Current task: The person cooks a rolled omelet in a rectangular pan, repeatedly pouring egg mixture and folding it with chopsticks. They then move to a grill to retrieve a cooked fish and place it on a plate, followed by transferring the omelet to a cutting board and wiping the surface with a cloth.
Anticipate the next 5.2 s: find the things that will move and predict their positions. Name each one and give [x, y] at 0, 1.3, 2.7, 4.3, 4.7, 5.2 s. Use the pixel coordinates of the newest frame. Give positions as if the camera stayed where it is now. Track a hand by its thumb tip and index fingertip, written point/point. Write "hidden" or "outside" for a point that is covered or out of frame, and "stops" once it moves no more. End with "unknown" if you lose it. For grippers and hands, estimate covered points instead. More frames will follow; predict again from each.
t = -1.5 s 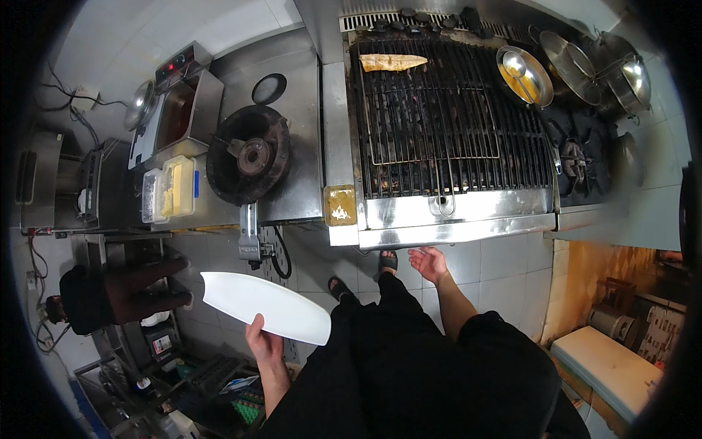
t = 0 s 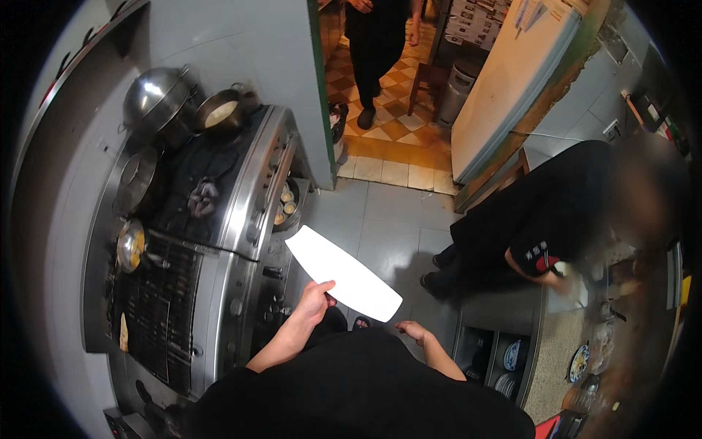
long white plate: [343, 273] [361, 45] [306, 15] [294, 10] stops
left hand: [332, 280]/[338, 280] [361, 47]/[362, 48] [285, 20]/[283, 24] [289, 12]/[283, 11] [293, 20]/[283, 20] [277, 4]/[266, 0]
right hand: [396, 325]/[394, 325] [405, 60]/[401, 67] [323, 15]/[322, 17] outside outside outside

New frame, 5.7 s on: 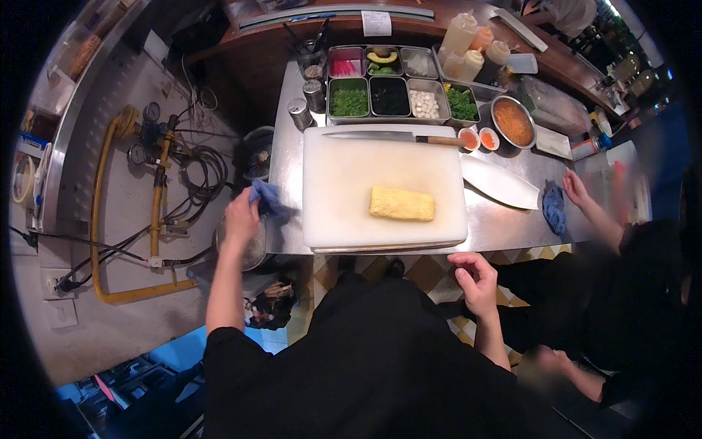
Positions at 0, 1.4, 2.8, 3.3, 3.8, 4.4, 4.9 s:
folded blue cloth: [269, 201] [229, 205] [322, 169] stops
left hand: [262, 208]/[263, 197] [224, 217]/[228, 203] [364, 212]/[367, 184] [387, 222]/[392, 190] [389, 201]/[382, 184] [387, 216]/[382, 197] [387, 221]/[387, 202]
right hand: [457, 270]/[456, 260] [423, 306]/[426, 309] [457, 256]/[467, 241] [392, 236]/[405, 200] [407, 212]/[412, 189] [411, 218]/[412, 195] [419, 222]/[414, 204]

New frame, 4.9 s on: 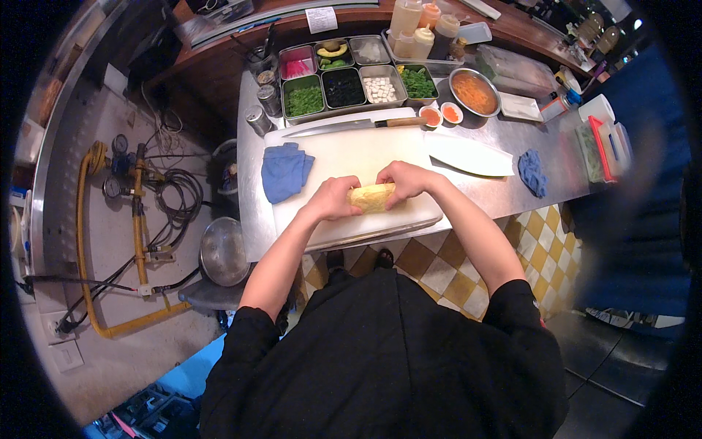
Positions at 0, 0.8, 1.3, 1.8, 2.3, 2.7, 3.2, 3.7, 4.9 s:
folded blue cloth: [285, 171] [288, 167] [307, 231] [277, 222] [231, 201] [246, 178] [265, 195] [289, 196] [297, 173]
yellow rolled omelet: [372, 198] [381, 186] stops
left hand: [359, 212]/[356, 193] [292, 193]/[289, 168] [290, 230]/[303, 221] [259, 222]/[276, 210] [226, 212]/[234, 194] [245, 206]/[228, 168] [234, 184]/[239, 164] [281, 192]/[265, 176] [268, 178]/[264, 166]
right hand: [391, 207]/[384, 191] [434, 196]/[437, 179] [358, 245]/[340, 233] [299, 205]/[297, 190] [246, 192]/[242, 180] [248, 141]/[251, 133] [295, 176]/[297, 139] [352, 221]/[352, 198] [412, 295]/[414, 300]

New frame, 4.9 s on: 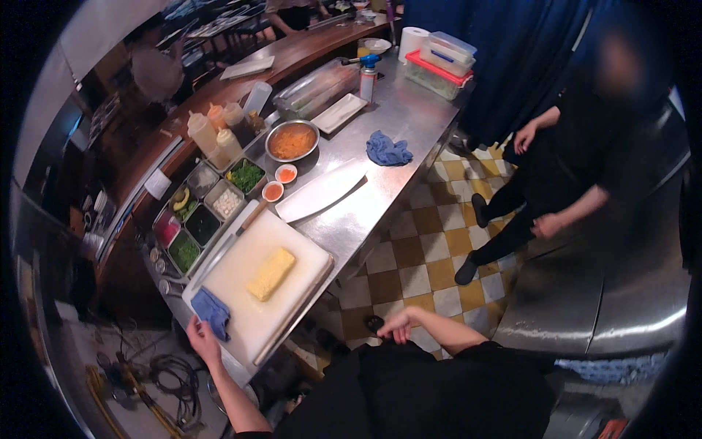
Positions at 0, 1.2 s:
crumpled blue cloth: [388, 149] [420, 113]
left hand: [205, 327]/[196, 320] [380, 228]/[380, 213]
right hand: [379, 325]/[386, 327] [409, 76]/[406, 85]

